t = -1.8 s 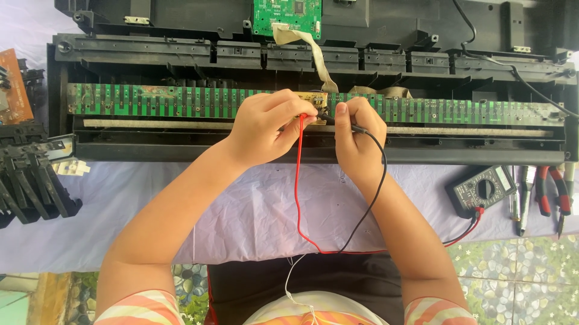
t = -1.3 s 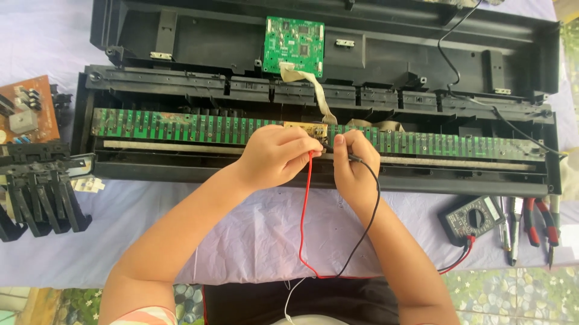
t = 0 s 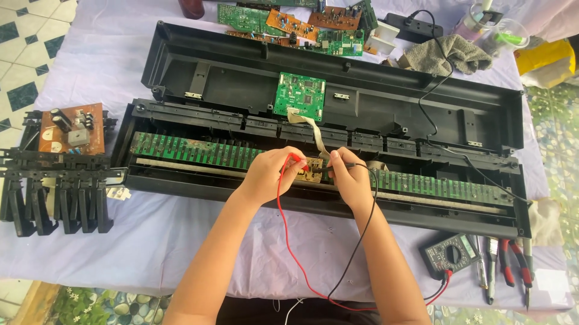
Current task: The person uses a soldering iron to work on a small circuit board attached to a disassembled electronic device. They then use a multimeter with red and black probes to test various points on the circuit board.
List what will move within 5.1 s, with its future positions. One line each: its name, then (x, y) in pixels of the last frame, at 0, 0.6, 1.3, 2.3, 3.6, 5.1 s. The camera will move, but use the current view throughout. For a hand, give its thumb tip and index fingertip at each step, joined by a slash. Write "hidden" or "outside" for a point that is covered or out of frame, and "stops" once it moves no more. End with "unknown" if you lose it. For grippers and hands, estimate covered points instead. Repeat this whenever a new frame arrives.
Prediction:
black multimeter probe: (340, 166) (342, 165) (341, 165) (335, 174) (325, 168) (341, 162)
right hand: (335, 151)/(328, 168) (337, 151)/(329, 169) (337, 152)/(329, 168) (333, 161)/(329, 176) (313, 164)/(321, 168) (340, 152)/(332, 163)

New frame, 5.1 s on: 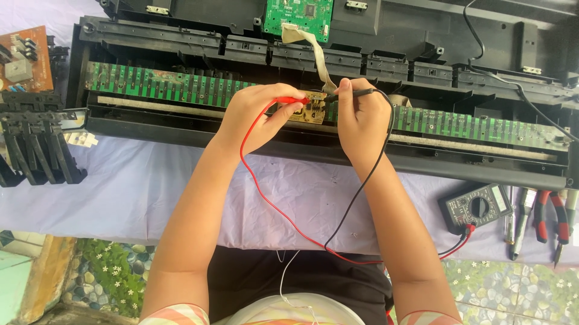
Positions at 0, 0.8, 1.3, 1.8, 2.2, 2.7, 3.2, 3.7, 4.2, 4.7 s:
red multimeter probe: (290, 100) (290, 112) (294, 118) (293, 116) (291, 115) (291, 113) (289, 109) (286, 95) (295, 104) (296, 104)
black multimeter probe: (349, 95) (338, 105) (339, 105) (344, 105) (347, 100) (348, 99) (347, 100) (338, 108) stops
left hand: (300, 102)/(303, 99) (303, 110)/(305, 112) (305, 114)/(306, 117) (305, 114)/(307, 116) (304, 113)/(306, 116) (303, 113)/(305, 115) (301, 108)/(304, 109) (295, 97)/(299, 92) (301, 103)/(305, 94) (303, 104)/(306, 97)
right hand: (348, 80)/(337, 97) (333, 91)/(327, 105) (333, 89)/(327, 105) (340, 88)/(331, 102) (344, 83)/(333, 99) (346, 82)/(335, 102) (345, 83)/(334, 102) (329, 91)/(322, 104) stops

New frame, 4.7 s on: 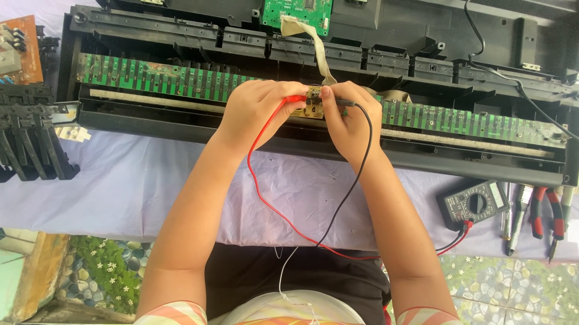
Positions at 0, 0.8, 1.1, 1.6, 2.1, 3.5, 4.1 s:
red multimeter probe: (296, 98) (296, 100) (296, 100) (296, 99) (296, 99) (284, 93) (285, 92)

